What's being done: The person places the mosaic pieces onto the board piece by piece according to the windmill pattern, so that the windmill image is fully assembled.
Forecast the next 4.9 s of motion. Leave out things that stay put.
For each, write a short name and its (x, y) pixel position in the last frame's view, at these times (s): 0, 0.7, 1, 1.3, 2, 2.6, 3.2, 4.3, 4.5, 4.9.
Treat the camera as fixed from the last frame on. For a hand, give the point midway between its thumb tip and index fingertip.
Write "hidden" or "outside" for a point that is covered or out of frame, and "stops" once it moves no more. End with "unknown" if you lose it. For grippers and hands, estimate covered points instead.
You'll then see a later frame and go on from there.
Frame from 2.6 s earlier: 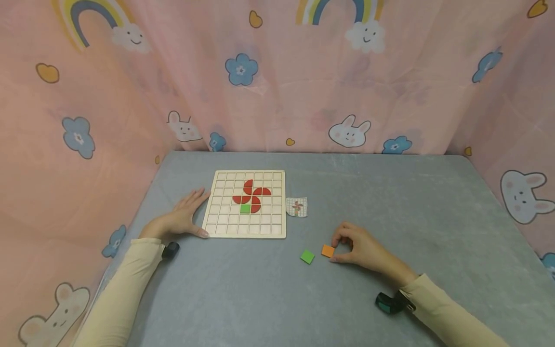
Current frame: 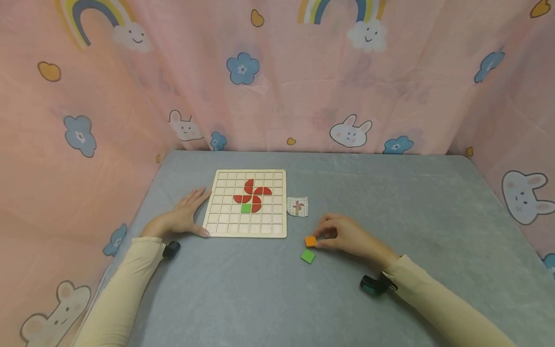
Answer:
orange square tile: (310, 241) (286, 233) (277, 228) (270, 226) (254, 220) (245, 219) stops
right hand: (321, 242) (298, 234) (288, 229) (282, 226) (265, 221) (258, 219) (257, 218) (256, 218) (257, 218) (262, 220)

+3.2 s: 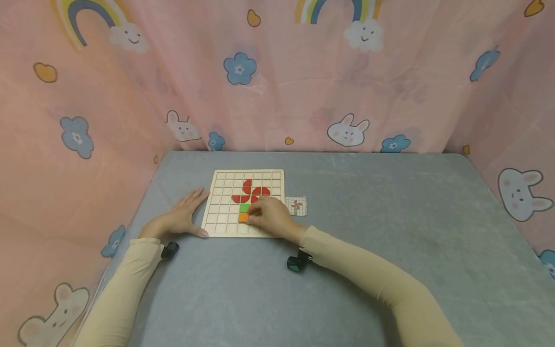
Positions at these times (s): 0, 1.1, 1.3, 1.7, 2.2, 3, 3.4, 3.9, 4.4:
right hand: (255, 218) (255, 218) (255, 218) (260, 220) (282, 232) (314, 251) (316, 253) stops

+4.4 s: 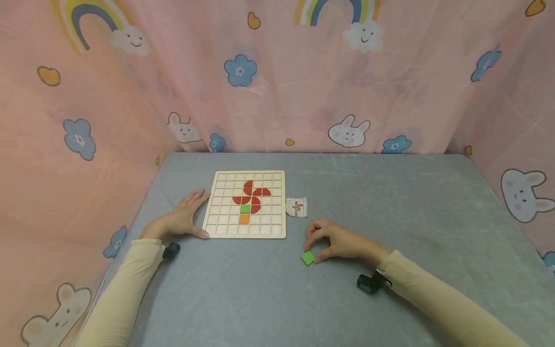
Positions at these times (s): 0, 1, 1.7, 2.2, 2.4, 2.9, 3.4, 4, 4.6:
green square tile: (308, 258) (306, 257) (301, 250) (283, 241) (274, 237) (255, 230) (244, 229) stops
right hand: (317, 256) (316, 256) (310, 248) (293, 240) (284, 236) (264, 230) (254, 229) stops

